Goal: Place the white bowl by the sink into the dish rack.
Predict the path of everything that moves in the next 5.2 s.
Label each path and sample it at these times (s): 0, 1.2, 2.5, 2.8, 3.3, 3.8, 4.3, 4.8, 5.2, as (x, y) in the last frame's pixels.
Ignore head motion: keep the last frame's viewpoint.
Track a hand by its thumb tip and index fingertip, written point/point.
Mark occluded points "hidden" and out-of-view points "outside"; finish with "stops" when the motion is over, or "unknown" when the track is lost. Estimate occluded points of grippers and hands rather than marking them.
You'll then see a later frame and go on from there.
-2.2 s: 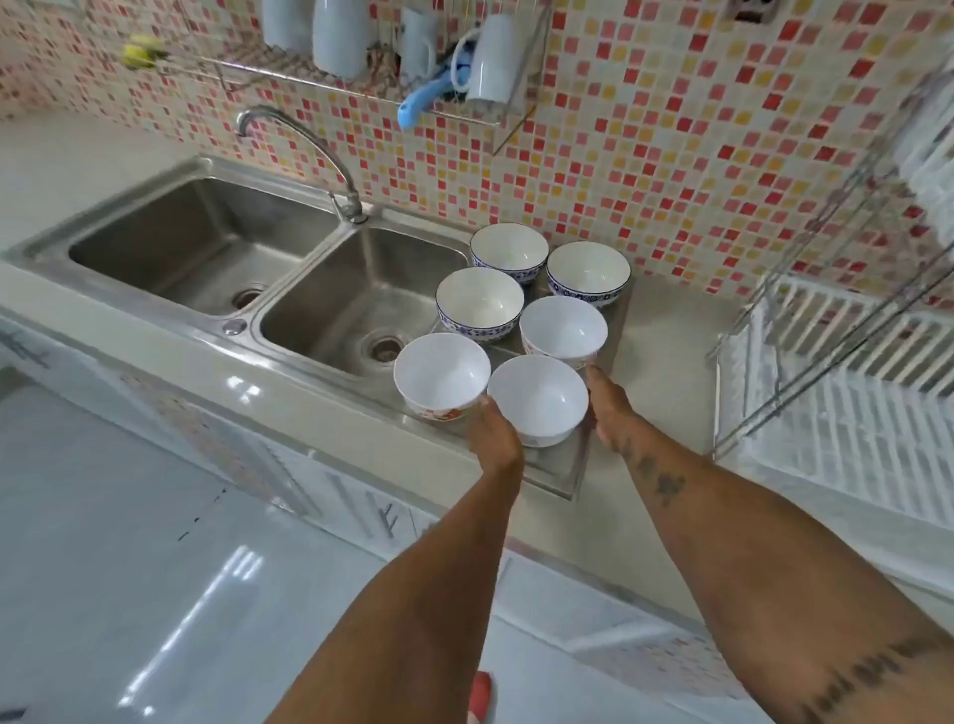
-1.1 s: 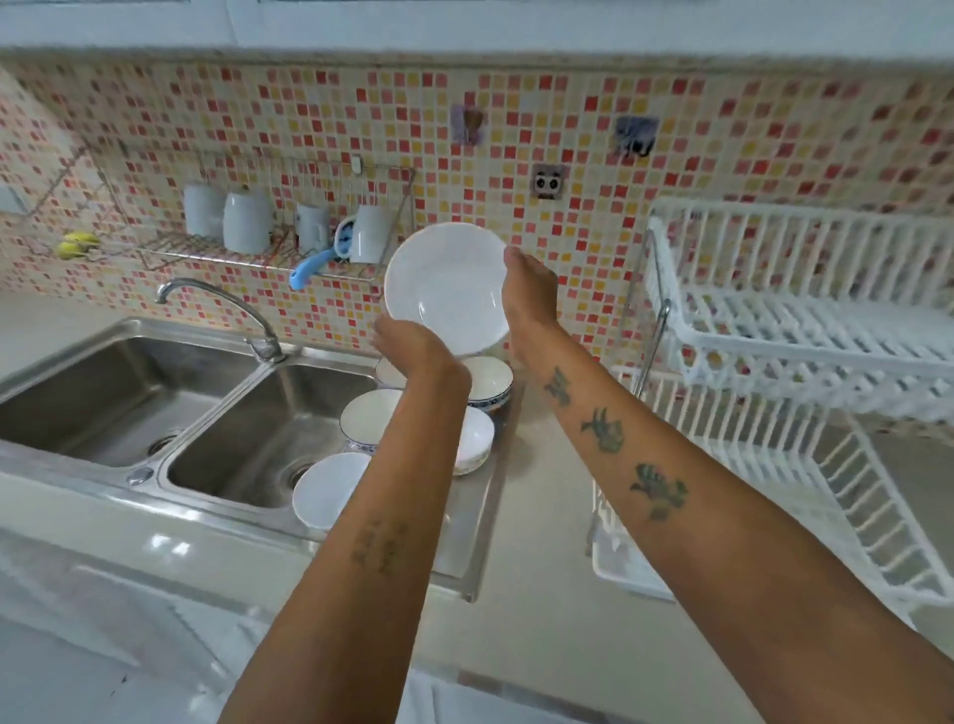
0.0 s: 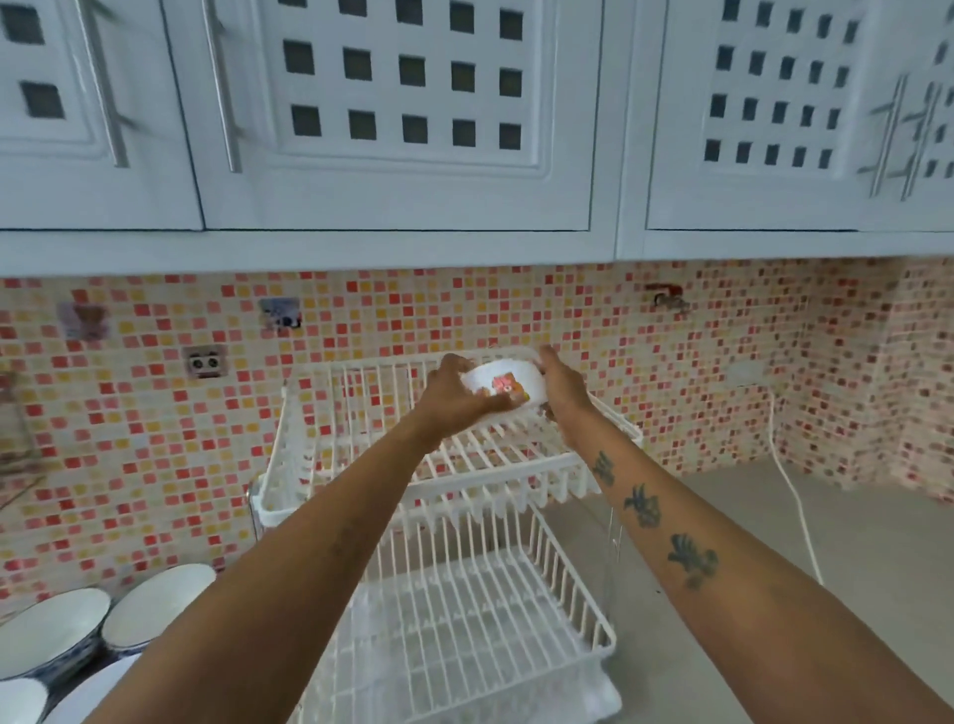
white bowl with red print: (504, 384) (504, 439) (504, 439) (504, 439) (504, 439) (504, 439) (504, 439) (504, 439) hidden
white bowl with cartoon print: hidden hidden outside outside outside (306, 350) (509, 361) (522, 404) (525, 424)
left hand: (527, 396)/(477, 370) (207, 341)/(212, 354) outside outside outside (246, 317)/(302, 340) (518, 373)/(492, 335) (541, 432)/(516, 387) (528, 438)/(518, 401)
right hand: (540, 338)/(524, 372) (354, 345)/(342, 343) outside outside outside (347, 294)/(327, 313) (515, 316)/(508, 357) (520, 370)/(530, 382) (541, 390)/(549, 389)

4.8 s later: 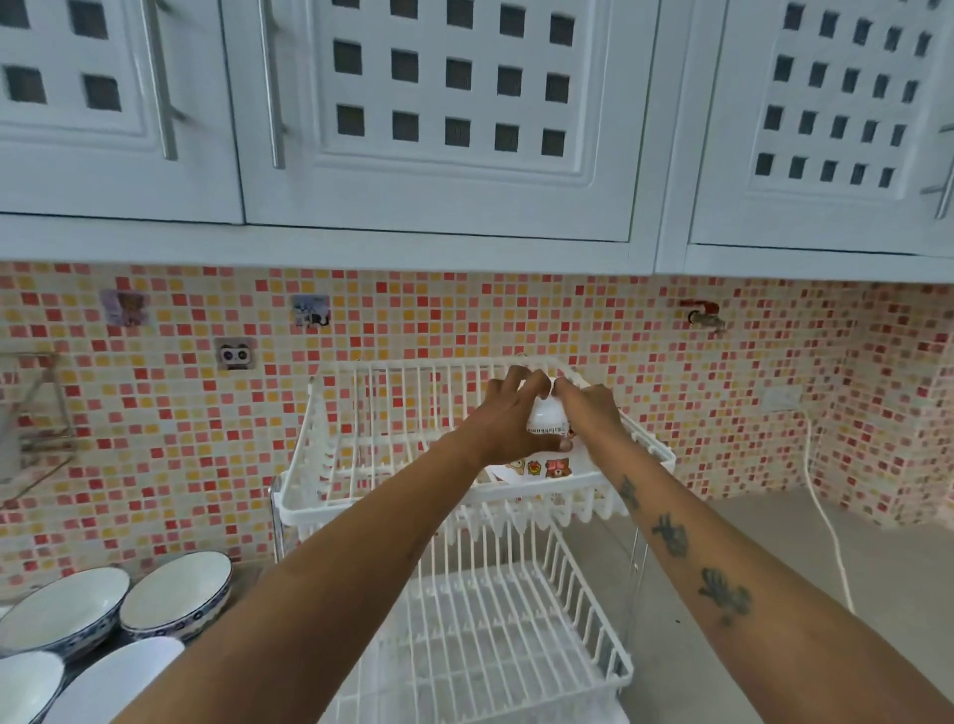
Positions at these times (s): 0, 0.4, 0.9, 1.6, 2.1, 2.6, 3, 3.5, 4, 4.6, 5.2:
white bowl with cartoon print: (547, 417) (549, 437) (542, 436) hidden hidden hidden hidden (551, 439) (551, 439) (551, 439) hidden
white bowl with orange print: (110, 682) (110, 682) (110, 682) (110, 682) (110, 682) (114, 697) (103, 701) (30, 454) (406, 338) (562, 402) (551, 430)
left hand: (567, 448)/(543, 399) (552, 452)/(544, 414) (533, 420)/(517, 380) outside outside (56, 711)/(70, 723) (26, 714)/(65, 710) unknown
right hand: (549, 382)/(557, 395) (568, 404)/(576, 403) (568, 387)/(577, 394) (38, 420)/outside (148, 583)/(165, 602) (144, 632)/(159, 655) (153, 630)/(160, 658) (124, 403)/(128, 394) (482, 301)/(466, 306) (585, 351)/(588, 334) (558, 398)/(552, 394)

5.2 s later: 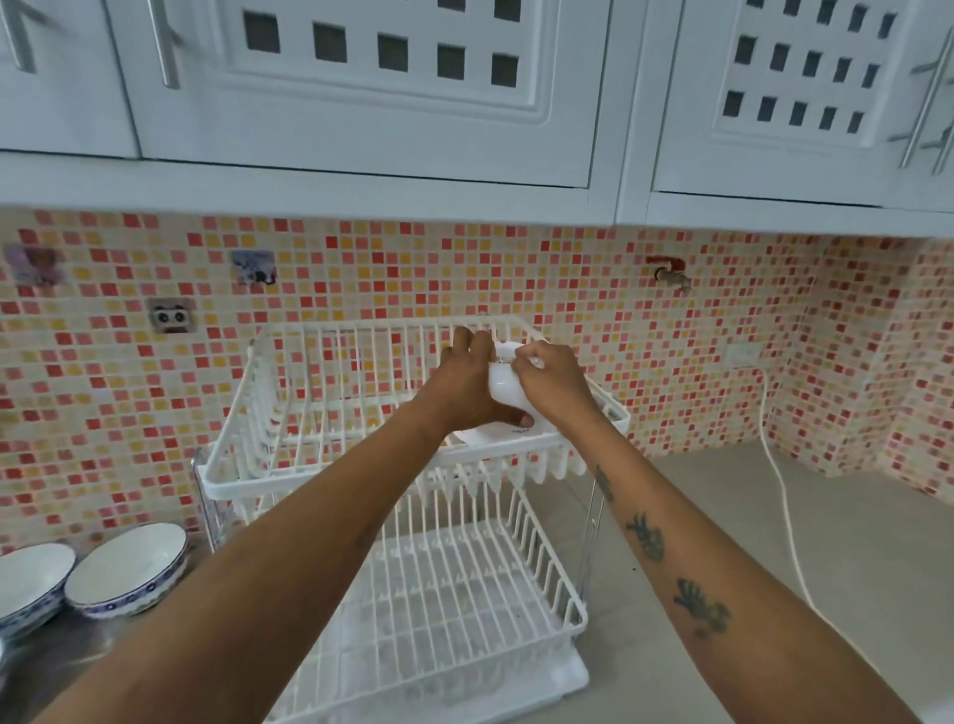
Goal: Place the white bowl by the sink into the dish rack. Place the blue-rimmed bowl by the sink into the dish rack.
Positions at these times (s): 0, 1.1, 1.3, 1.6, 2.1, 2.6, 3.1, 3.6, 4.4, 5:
blue-rimmed floral bowl: outside outside outside outside outside outside outside (210, 323) (356, 395) (371, 418)
left hand: (527, 428)/(488, 350) outside outside outside outside outside outside (136, 297)/(243, 315) (371, 414)/(330, 360) (357, 467)/(334, 376)
right hand: (514, 358)/(509, 353) outside outside outside outside outside outside (300, 268)/(273, 279) (341, 350)/(350, 393) (369, 396)/(389, 385)

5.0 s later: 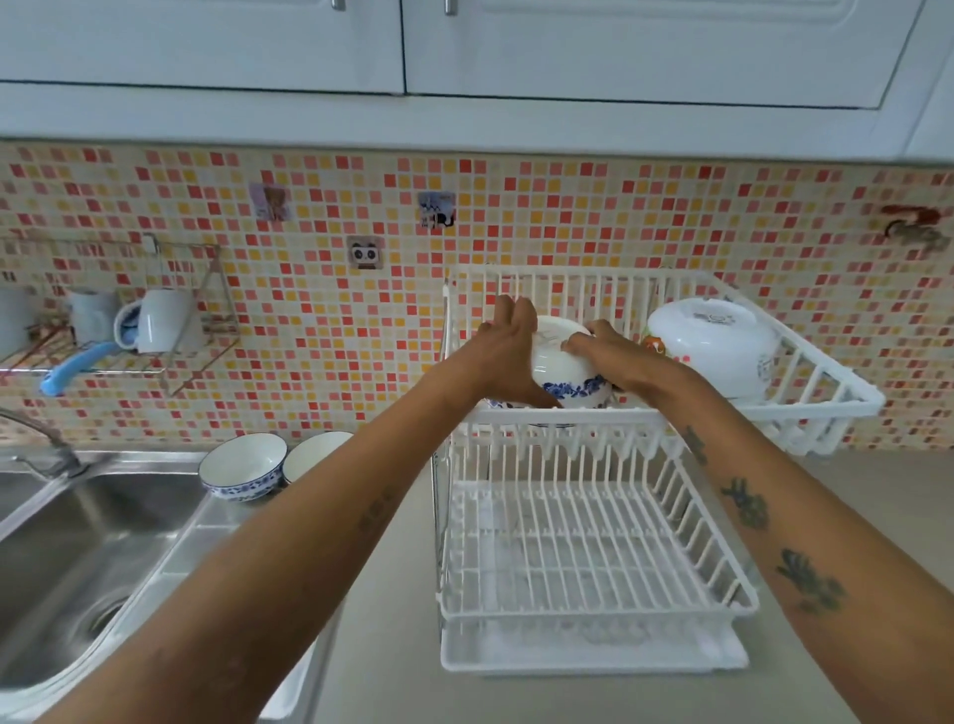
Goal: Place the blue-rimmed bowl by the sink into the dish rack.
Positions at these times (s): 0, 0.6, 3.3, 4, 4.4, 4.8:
blue-rimmed floral bowl: (560, 364) (545, 390) stops
blue-rimmed patterned bowl: (313, 455) (313, 455) (481, 267) (564, 314) (561, 339) (566, 345)
left hand: (551, 409)/(529, 318) (378, 268)/(380, 289) (402, 225)/(463, 235) (600, 343)/(533, 277) (585, 386)/(527, 281) (587, 393)/(532, 281)
right hand: (563, 341)/(575, 333) (444, 241)/(440, 245) (569, 176)/(540, 176) (581, 267)/(577, 305) (569, 316)/(566, 333) (579, 322)/(577, 336)

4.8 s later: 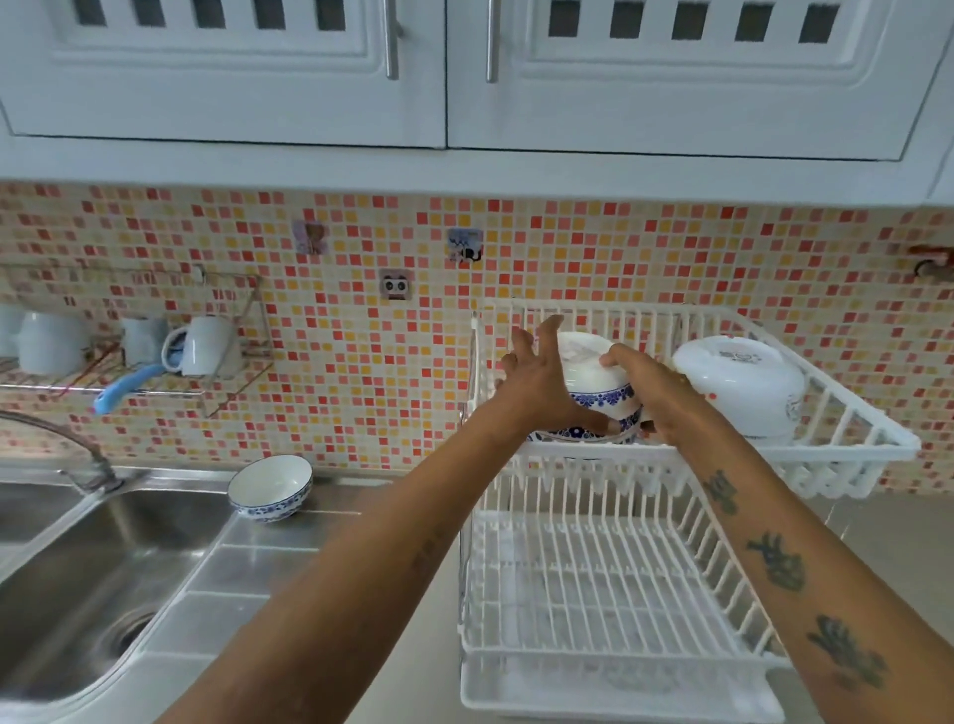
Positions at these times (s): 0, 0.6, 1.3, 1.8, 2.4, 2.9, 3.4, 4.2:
blue-rimmed floral bowl: (270, 488) (270, 488) (270, 488) (262, 484) (250, 455) (285, 404) (524, 294) (598, 344)
left hand: (611, 428)/(557, 317) (382, 328)/(365, 327) (157, 468)/(167, 490) (217, 465)/(254, 477) (199, 456)/(245, 459) (240, 389)/(300, 394) (455, 240)/(506, 263) (615, 408)/(572, 288)
right hand: (603, 358)/(600, 371) (399, 290)/(401, 268) (275, 457)/(284, 460) (277, 457)/(282, 471) (279, 424)/(287, 431) (337, 337)/(339, 342) (615, 206)/(583, 234) (610, 306)/(604, 332)

